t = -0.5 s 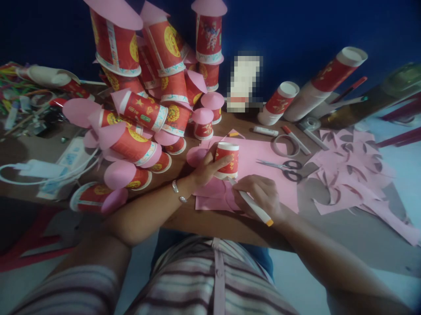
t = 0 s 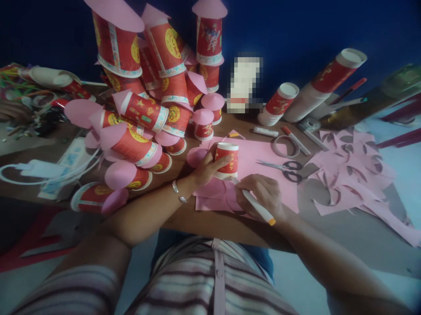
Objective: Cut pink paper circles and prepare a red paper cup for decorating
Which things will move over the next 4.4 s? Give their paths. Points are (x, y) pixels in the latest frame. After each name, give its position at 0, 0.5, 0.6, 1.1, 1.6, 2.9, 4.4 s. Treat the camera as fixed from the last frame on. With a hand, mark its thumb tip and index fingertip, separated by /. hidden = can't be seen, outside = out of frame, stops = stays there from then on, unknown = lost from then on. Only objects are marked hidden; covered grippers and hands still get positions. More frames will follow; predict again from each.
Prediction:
left hand: (231, 157)/(227, 150) (227, 154)/(229, 146) (226, 152)/(229, 145) (224, 151)/(231, 145) (224, 152)/(231, 146) (228, 155)/(228, 147) (231, 157)/(229, 146)

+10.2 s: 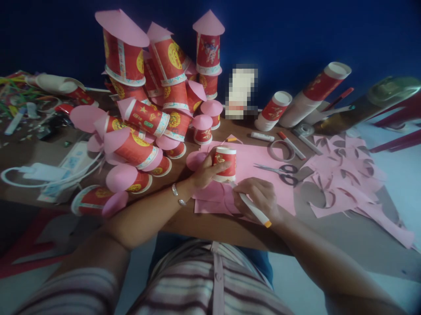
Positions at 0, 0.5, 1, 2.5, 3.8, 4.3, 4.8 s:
left hand: (230, 163)/(228, 152) (231, 166)/(229, 152) (230, 164)/(228, 152) (224, 157)/(228, 150) (229, 161)/(229, 153) stops

